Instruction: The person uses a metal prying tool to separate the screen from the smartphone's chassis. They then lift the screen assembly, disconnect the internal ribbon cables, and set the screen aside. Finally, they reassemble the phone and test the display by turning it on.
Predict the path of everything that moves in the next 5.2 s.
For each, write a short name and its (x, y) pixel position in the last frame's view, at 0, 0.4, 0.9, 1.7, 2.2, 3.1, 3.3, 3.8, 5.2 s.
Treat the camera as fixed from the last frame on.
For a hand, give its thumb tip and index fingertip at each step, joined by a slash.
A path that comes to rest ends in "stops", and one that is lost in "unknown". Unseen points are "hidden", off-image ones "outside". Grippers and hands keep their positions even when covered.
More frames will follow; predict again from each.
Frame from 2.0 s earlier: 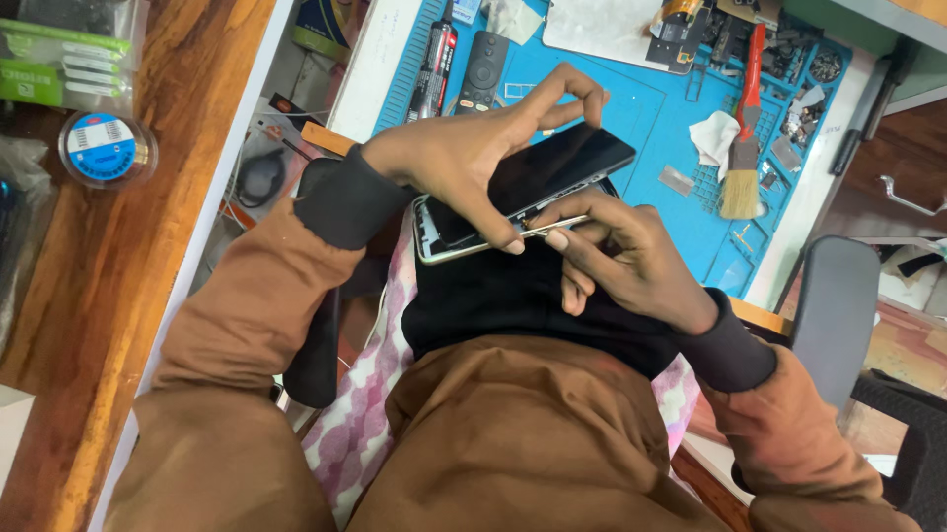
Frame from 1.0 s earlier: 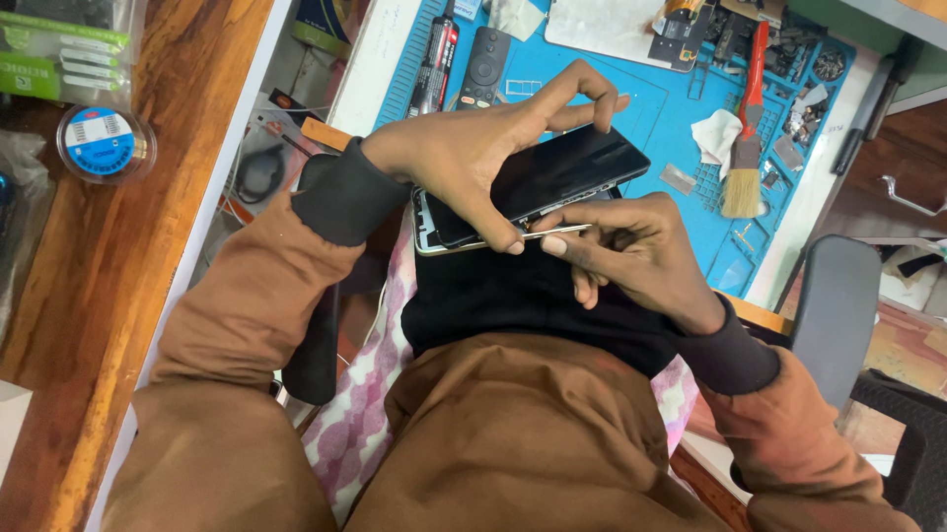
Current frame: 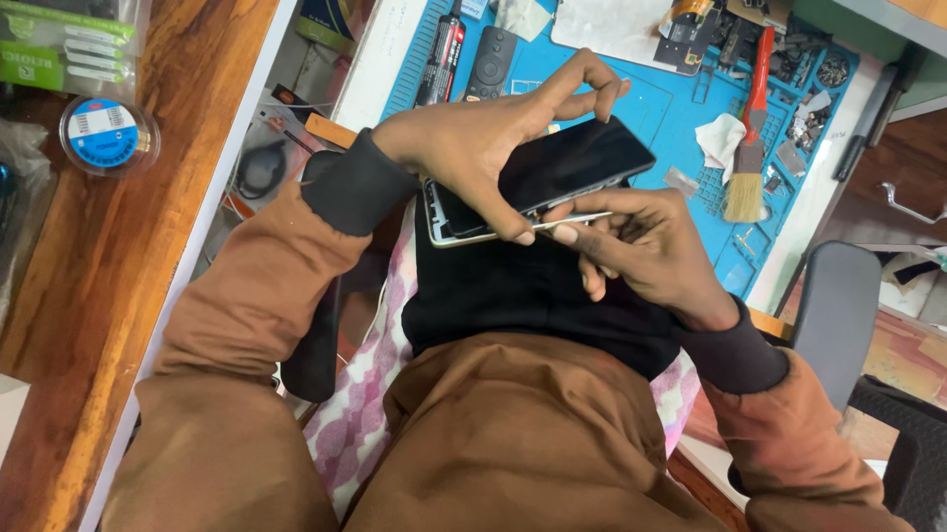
black smartphone screen assembly: (550, 171) (546, 172) (550, 173) (559, 156) (563, 149) (558, 149) (557, 157) (535, 169) (533, 177)
silver-edged phone back housing: (496, 236) (489, 237) (492, 237) (531, 219) (541, 210) (539, 211) (537, 214) (496, 227) (497, 232)
left hand: (523, 242)/(609, 104) (515, 237)/(608, 111) (512, 255)/(621, 116) (531, 240)/(633, 99) (546, 232)/(625, 79) (541, 235)/(620, 80) (530, 238)/(623, 76) (525, 234)/(605, 99) (519, 241)/(608, 129)
right hand: (566, 233)/(548, 218) (553, 237)/(542, 219) (552, 236)/(545, 220) (553, 227)/(557, 209) (561, 209)/(558, 201) (564, 211)/(563, 201) (561, 212)/(559, 205) (561, 207)/(552, 205) (547, 223)/(541, 214)

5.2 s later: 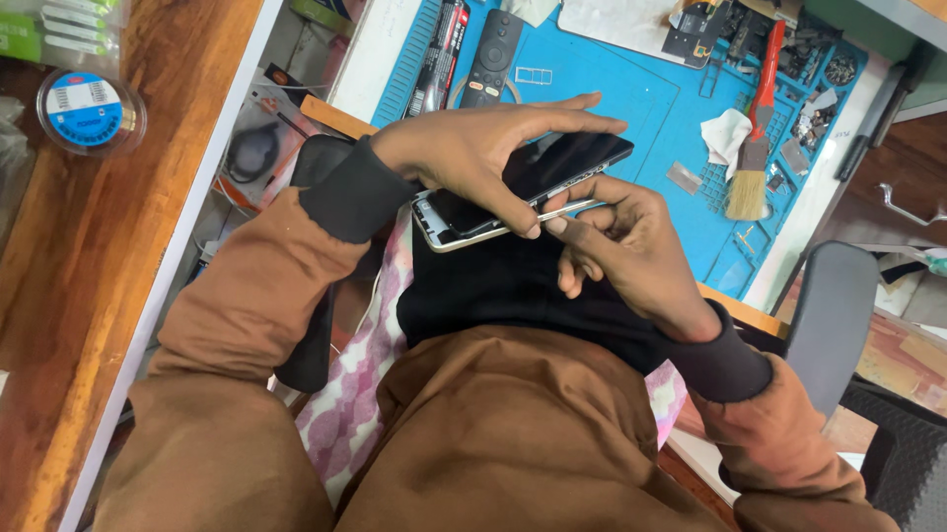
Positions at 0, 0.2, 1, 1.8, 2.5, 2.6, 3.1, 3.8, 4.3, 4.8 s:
black smartphone screen assembly: (539, 173) (537, 173) (539, 172) (534, 168) (530, 161) (527, 160) (524, 165) stops
silver-edged phone back housing: (500, 229) (495, 232) (493, 235) (520, 218) (490, 220) (483, 221) (512, 214) stops
left hand: (522, 239)/(617, 126) (516, 243)/(614, 121) (511, 240)/(618, 122) (500, 240)/(627, 127) (506, 223)/(617, 125) (505, 225)/(626, 127) (493, 230)/(618, 136) (490, 223)/(613, 132) (484, 227)/(609, 143) (491, 228)/(610, 144)

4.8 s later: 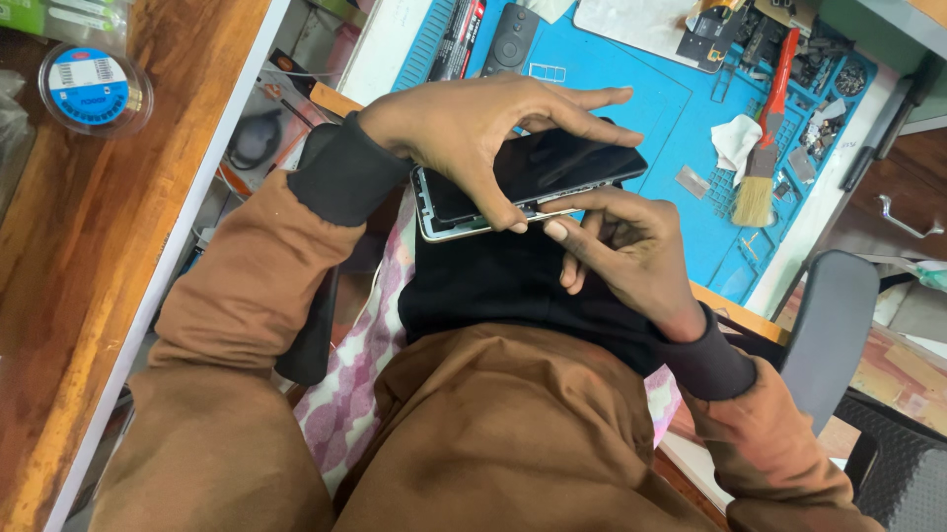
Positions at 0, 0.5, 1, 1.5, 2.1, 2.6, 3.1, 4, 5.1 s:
black smartphone screen assembly: (542, 167) (545, 169) (549, 169) (588, 148) (613, 141) (618, 139) (617, 147) (617, 147) (613, 153)
silver-edged phone back housing: (528, 213) (532, 216) (531, 215) (564, 208) (616, 209) (607, 204) (611, 210) (611, 210) hidden
left hand: (508, 225)/(635, 146) (504, 228)/(641, 152) (512, 232)/(626, 132) (542, 232)/(672, 89) (565, 235)/(642, 58) (573, 222)/(646, 47) (585, 242)/(646, 62) (586, 238)/(651, 62) (561, 219)/(646, 73)
right hand: (557, 227)/(546, 206) (551, 226)/(542, 221) (560, 221)/(547, 217) (589, 222)/(592, 204) (603, 221)/(616, 198) (600, 209)/(614, 201) (595, 214)/(598, 212) (596, 209)/(593, 201) (598, 197)/(595, 191)

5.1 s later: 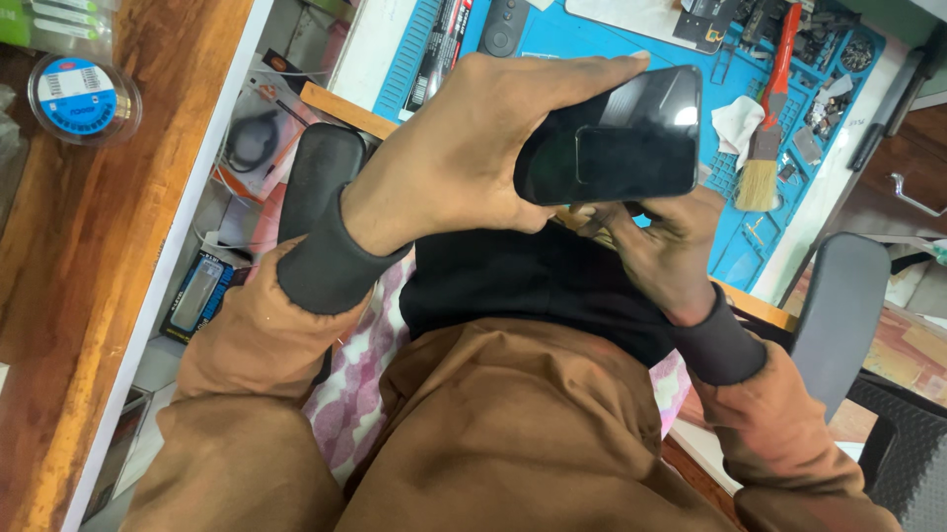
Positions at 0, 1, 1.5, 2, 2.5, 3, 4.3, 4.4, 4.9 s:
silver-edged phone back housing: hidden (585, 201) (589, 198) (590, 198) (590, 201) (588, 202) (589, 202) (590, 203) (619, 203)
left hand: (557, 213)/(637, 58) (553, 219)/(609, 58) (559, 217)/(614, 65) (573, 218)/(614, 61) (566, 223)/(629, 62) (581, 219)/(626, 68) (575, 217)/(643, 67) (578, 217)/(642, 74) (569, 218)/(647, 75)

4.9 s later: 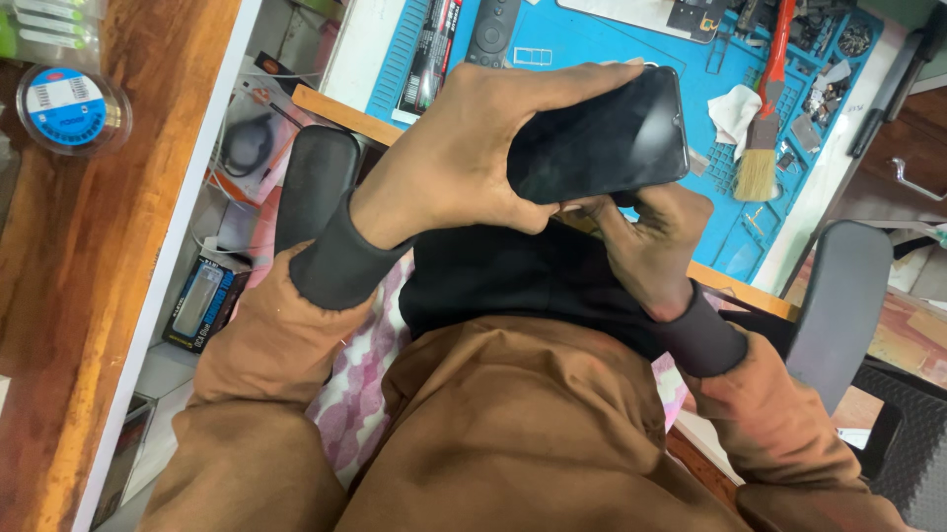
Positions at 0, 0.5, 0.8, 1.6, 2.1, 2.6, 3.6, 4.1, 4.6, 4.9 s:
black smartphone screen assembly: (595, 142) (588, 136) (586, 136) (586, 138) (588, 137) (589, 135) (585, 129) (588, 134) (626, 97) (634, 101)
silver-edged phone back housing: (610, 198) (609, 196) (609, 197) (584, 192) (589, 191) (587, 192) (582, 189) (591, 195) (634, 147) (637, 146)
left hand: (559, 214)/(629, 68) (545, 210)/(613, 65) (543, 210)/(610, 67) (557, 207)/(629, 66) (563, 206)/(620, 78) (556, 204)/(617, 79) (564, 203)/(604, 71) (564, 220)/(586, 92) (603, 170)/(613, 49) (606, 161)/(622, 55)
right hand: (582, 187)/(589, 181) (571, 196)/(573, 186) (576, 195)/(587, 176) (589, 183)/(594, 179) (601, 176)/(589, 182) (608, 182)/(593, 185) (607, 179)/(597, 182) (622, 186)/(617, 185) (627, 160)/(638, 148) (634, 167)/(651, 152)

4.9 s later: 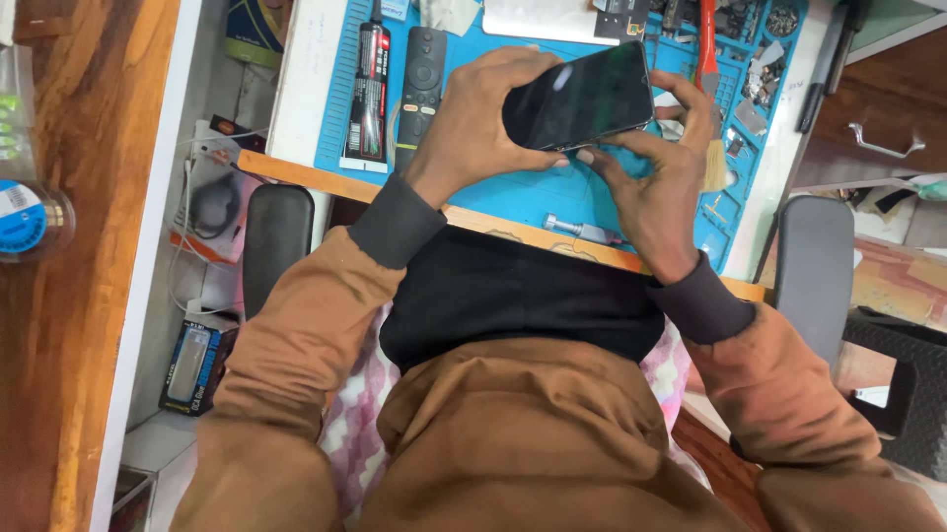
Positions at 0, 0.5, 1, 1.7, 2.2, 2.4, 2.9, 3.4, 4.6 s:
black smartphone screen assembly: (577, 100) (561, 80) (503, 74) (585, 147) (577, 139) (584, 129) (572, 145) (569, 158) (569, 158)
silver-edged phone back housing: (589, 143) (593, 131) (607, 77) (611, 78) (600, 61) (600, 61) (600, 61) (642, 60) (616, 70)
left hand: (563, 161)/(558, 58) (564, 151)/(540, 43) (561, 175)/(511, 33) (572, 159)/(572, 164) (536, 138)/(590, 93) (537, 144)/(572, 63) (538, 181)/(549, 96) (564, 144)/(560, 120) (588, 144)/(577, 136)
right hand: (594, 161)/(607, 144) (611, 137)/(632, 104) (624, 123)/(681, 52) (644, 165)/(609, 139) (620, 136)/(605, 106) (626, 130)/(610, 94) (590, 155)/(598, 123) (653, 102)/(681, 64) (669, 108)/(753, 40)

